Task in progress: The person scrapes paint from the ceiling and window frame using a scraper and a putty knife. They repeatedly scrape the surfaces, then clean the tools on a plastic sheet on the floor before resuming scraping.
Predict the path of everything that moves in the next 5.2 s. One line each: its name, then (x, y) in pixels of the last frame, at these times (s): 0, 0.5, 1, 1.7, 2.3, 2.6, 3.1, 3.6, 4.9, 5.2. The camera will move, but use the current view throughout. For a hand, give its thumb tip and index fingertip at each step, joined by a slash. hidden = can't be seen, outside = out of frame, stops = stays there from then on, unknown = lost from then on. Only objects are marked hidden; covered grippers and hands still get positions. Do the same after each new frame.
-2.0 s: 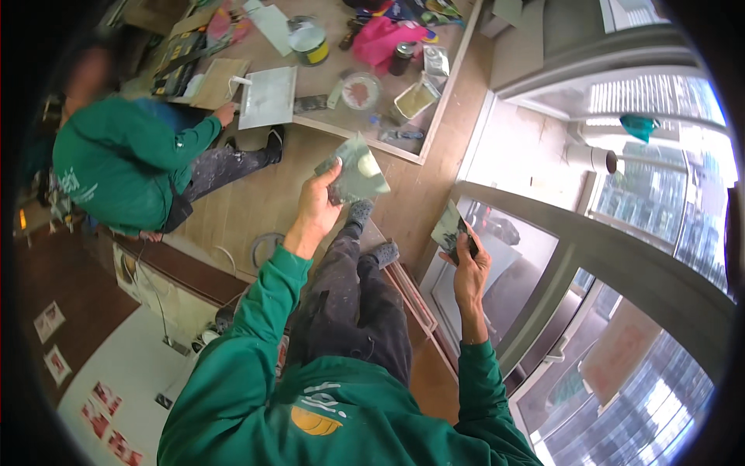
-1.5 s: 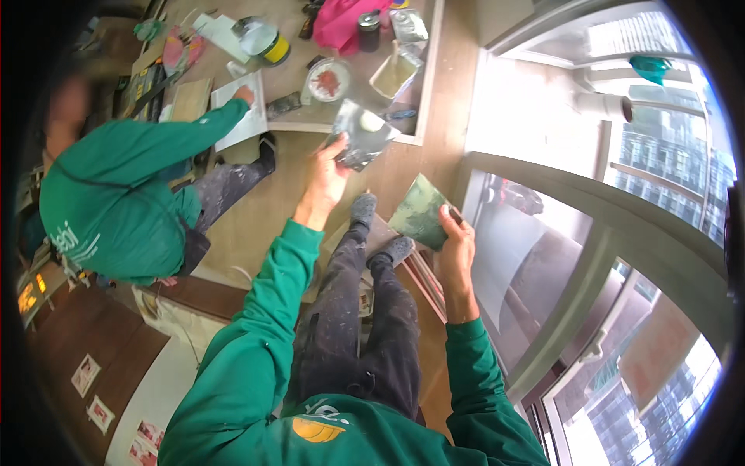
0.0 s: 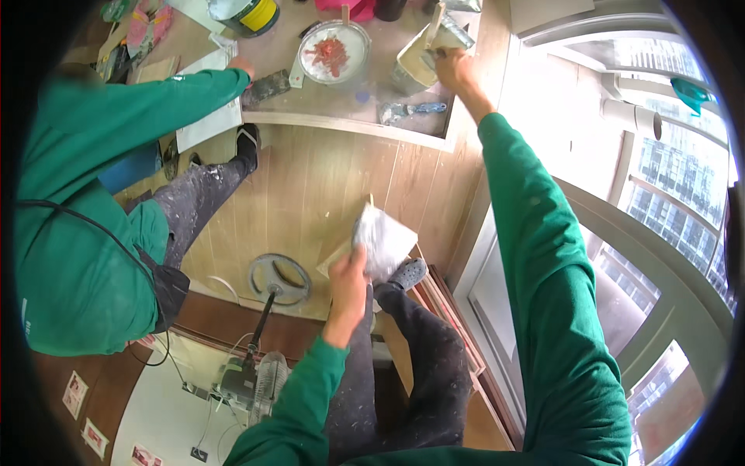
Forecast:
wide metal putty scraper: (382, 241) (400, 304) (402, 307) (404, 309) (402, 299) (389, 252) (447, 123) (421, 157) (429, 260) (433, 257)
wide metal putty scraper: (434, 58) (437, 74) (432, 65) (444, 96) (451, 162) (455, 168) (464, 154) (461, 152) (465, 143) (464, 145)
open rectangular putty tin: (428, 56) (428, 56) (421, 58) (436, 70) (457, 131) (457, 128) (455, 129) (456, 128) (455, 127) (450, 126)
wooden stirring stick: (433, 27) (433, 27) (433, 27) (431, 55) (463, 117) (473, 111) (488, 99) (473, 132) (540, 174) (545, 171)
left hand: (359, 243)/(370, 245) (383, 306)/(391, 314) (385, 308)/(394, 311) (389, 310)/(395, 309) (387, 298)/(392, 297) (368, 246)/(372, 243) (478, 104)/(474, 95) (452, 129)/(456, 121) (450, 180)/(457, 168) (456, 188)/(471, 179)
right hand: (432, 55)/(433, 51) (443, 62)/(446, 63) (442, 54)/(445, 67) (458, 74)/(463, 84) (467, 147)/(461, 159) (474, 145)/(466, 161) (482, 158)/(481, 155) (477, 152)/(483, 153) (481, 135)/(475, 134) (481, 133)/(479, 131)

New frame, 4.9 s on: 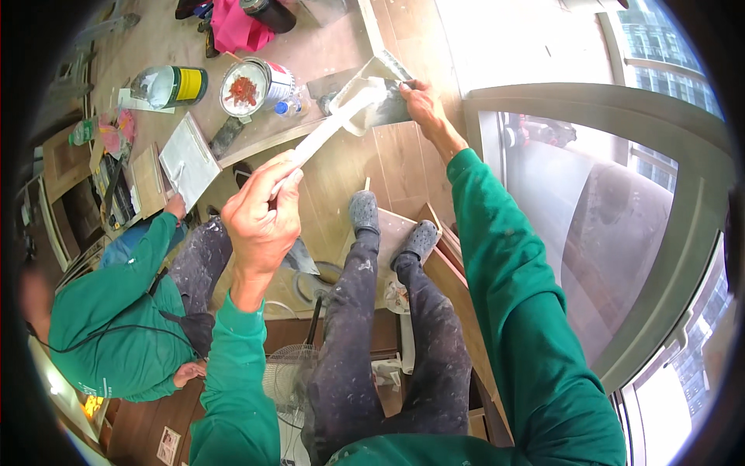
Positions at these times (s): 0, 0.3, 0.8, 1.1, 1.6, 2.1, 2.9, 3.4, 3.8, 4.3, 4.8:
wide metal putty scraper: (298, 256) (310, 250) (331, 158) (350, 148) (317, 194) (291, 276) (328, 240) (335, 165) (306, 310) (294, 383) outside
wide metal putty scraper: (390, 103) (391, 105) (399, 107) (397, 107) (401, 105) (393, 112) (391, 112) (387, 109) (370, 75) hidden hidden
wooden stirring stick: (327, 130) (337, 126) (349, 99) (357, 98) (328, 116) (308, 142) (322, 134) (336, 110) stops
left hand: (295, 175)/(291, 162) (318, 174)/(320, 161) (343, 108)/(345, 99) (356, 107)/(351, 98) (313, 128)/(310, 117) (281, 182)/(272, 162) (319, 161)/(316, 149) (325, 100)/(318, 113) (293, 274)/(314, 291) (263, 371)/(291, 369) outside
right hand: (399, 87)/(398, 88) (399, 85)/(401, 83) (412, 96)/(420, 97) (413, 95)/(421, 97) (417, 94)/(419, 97) (406, 95)/(408, 97) (402, 99)/(402, 101) (398, 96)/(394, 96) (409, 72)/(417, 64) unknown

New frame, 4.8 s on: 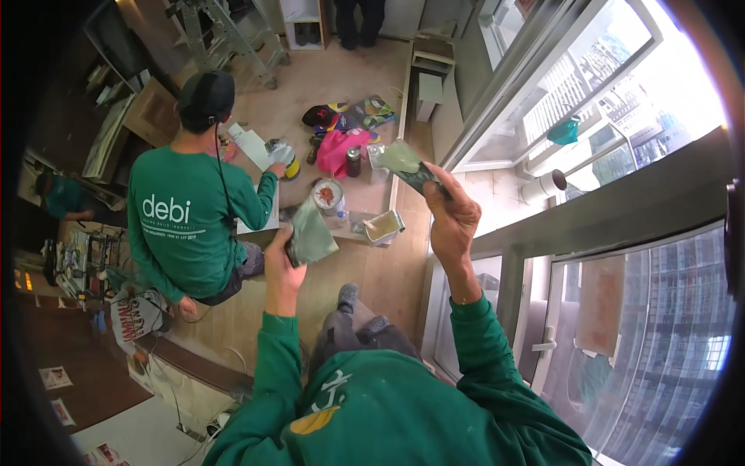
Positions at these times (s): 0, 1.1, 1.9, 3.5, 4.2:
wide metal putty scraper: (310, 234) (321, 195) (299, 222) (291, 313) (301, 267)
wide metal putty scraper: (410, 167) (404, 221) (402, 256) (454, 307) (447, 300)
left hand: (289, 228)/(298, 218) (292, 187)/(301, 174) (290, 211)/(306, 204) (264, 285)/(280, 287) (266, 258)/(281, 247)
right hand: (426, 185)/(427, 164) (413, 247)/(403, 225) (397, 276)/(394, 258) (472, 296)/(466, 291) (462, 292)/(456, 285)

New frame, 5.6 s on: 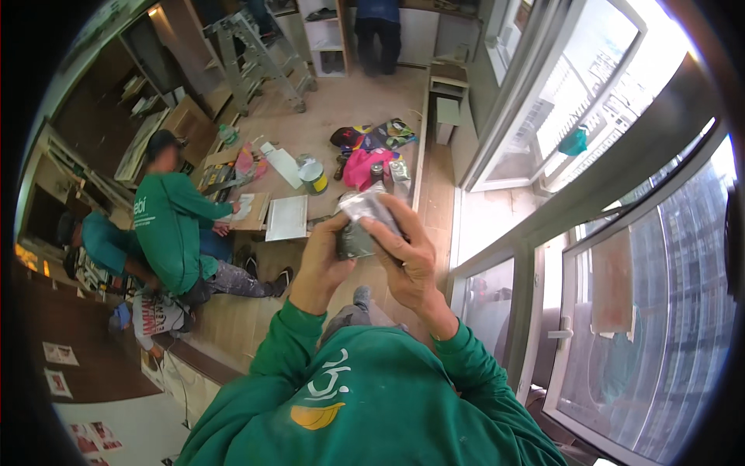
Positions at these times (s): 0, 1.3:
wide metal putty scraper: (354, 239) (379, 245)
wide metal putty scraper: (372, 213) (420, 249)
left hand: (342, 209)/(358, 206) (360, 223)/(378, 219)
right hand: (378, 239)/(367, 219) (429, 230)/(417, 235)

